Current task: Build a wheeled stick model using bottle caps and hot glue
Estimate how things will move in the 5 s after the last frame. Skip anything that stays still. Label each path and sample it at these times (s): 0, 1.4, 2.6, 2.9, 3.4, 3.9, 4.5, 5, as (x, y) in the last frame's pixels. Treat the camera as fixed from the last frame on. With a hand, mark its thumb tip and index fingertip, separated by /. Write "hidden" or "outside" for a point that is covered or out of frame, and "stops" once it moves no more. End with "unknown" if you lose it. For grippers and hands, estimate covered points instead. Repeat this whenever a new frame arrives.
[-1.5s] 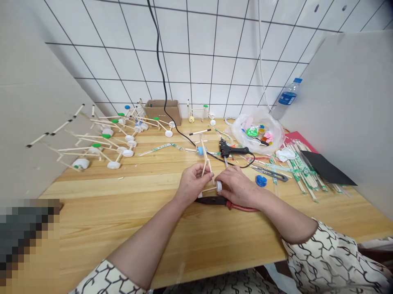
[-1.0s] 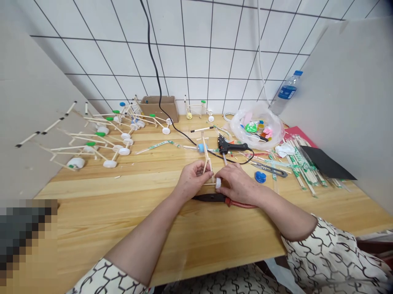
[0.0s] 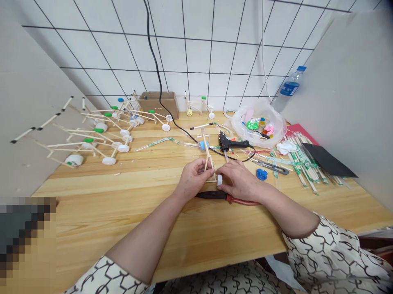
left hand: (217, 171)/(213, 170) (221, 176)/(215, 176) (210, 175)/(213, 172) (209, 176)/(212, 174) (208, 178)/(212, 175) (208, 178)/(212, 174) (208, 178)/(211, 177) (208, 178)/(210, 178)
right hand: (220, 187)/(218, 179) (215, 179)/(216, 182) stops

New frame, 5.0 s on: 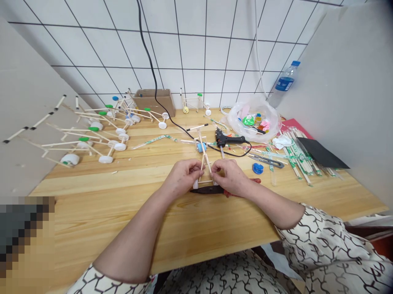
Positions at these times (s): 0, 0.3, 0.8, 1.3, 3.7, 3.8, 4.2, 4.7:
black hot glue gun: (224, 140) (224, 140) (224, 140) (224, 140) (255, 120) (254, 126) (249, 160) (252, 144)
right hand: (213, 174)/(214, 178) (213, 174)/(214, 178) (213, 175)/(214, 178) (212, 174)/(213, 178) (250, 131)/(254, 126) unknown

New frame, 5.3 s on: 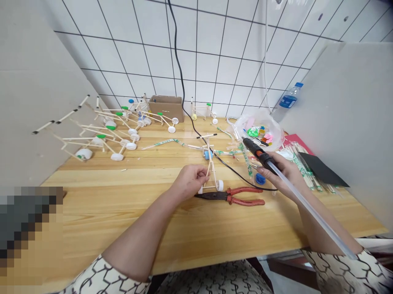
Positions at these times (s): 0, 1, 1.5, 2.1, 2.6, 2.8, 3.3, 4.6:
black hot glue gun: (260, 155) (265, 125) (258, 142) (248, 155) (246, 159) (242, 161) (244, 180) (239, 202)
right hand: (258, 169)/(258, 158) (261, 135)/(260, 135) (254, 156)/(252, 148) (246, 169)/(243, 160) (244, 172)/(242, 161) (244, 175)/(241, 163) (253, 191)/(242, 178) (253, 211)/(238, 199)

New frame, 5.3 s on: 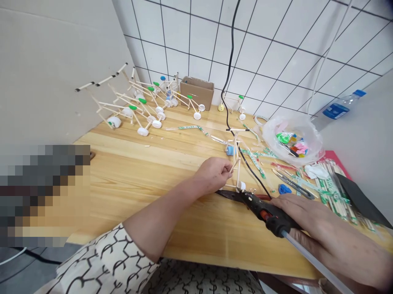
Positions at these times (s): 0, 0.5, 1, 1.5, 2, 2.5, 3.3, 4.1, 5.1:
black hot glue gun: (266, 212) (265, 211) (264, 210) (265, 208) (259, 209) (251, 205) stops
right hand: (285, 225)/(266, 206) (284, 225)/(263, 205) (280, 223)/(262, 206) (281, 222)/(263, 207) (278, 226)/(259, 205) (270, 217)/(255, 205) (266, 214)/(254, 205) (271, 216)/(256, 205) (268, 210)/(260, 214)

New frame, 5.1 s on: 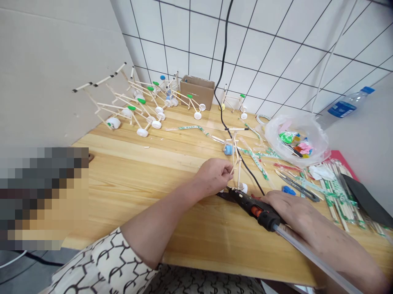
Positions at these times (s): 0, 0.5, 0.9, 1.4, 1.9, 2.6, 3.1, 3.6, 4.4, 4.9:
black hot glue gun: (255, 208) (256, 208) (258, 208) (258, 209) (255, 208) (263, 205) (292, 192) (298, 172) (260, 124) (284, 101)
right hand: (272, 216)/(264, 219) (272, 217)/(260, 213) (274, 217)/(261, 214) (277, 219)/(265, 218) (274, 215)/(265, 220) (277, 218)/(265, 212) (301, 213)/(285, 200) (302, 191)/(291, 185) (255, 126)/(260, 134) (276, 106)/(277, 113)

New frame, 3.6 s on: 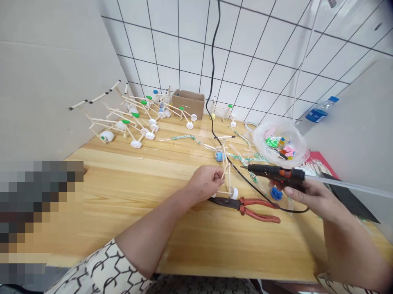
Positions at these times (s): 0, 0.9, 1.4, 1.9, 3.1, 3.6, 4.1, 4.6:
black hot glue gun: (278, 173) (246, 131) (265, 110) (256, 99) (235, 132) stops
right hand: (283, 189)/(275, 185) (242, 133)/(247, 140) (259, 115)/(260, 120) (250, 105)/(248, 109) (242, 161)/(238, 159) (234, 196)/(230, 189) stops

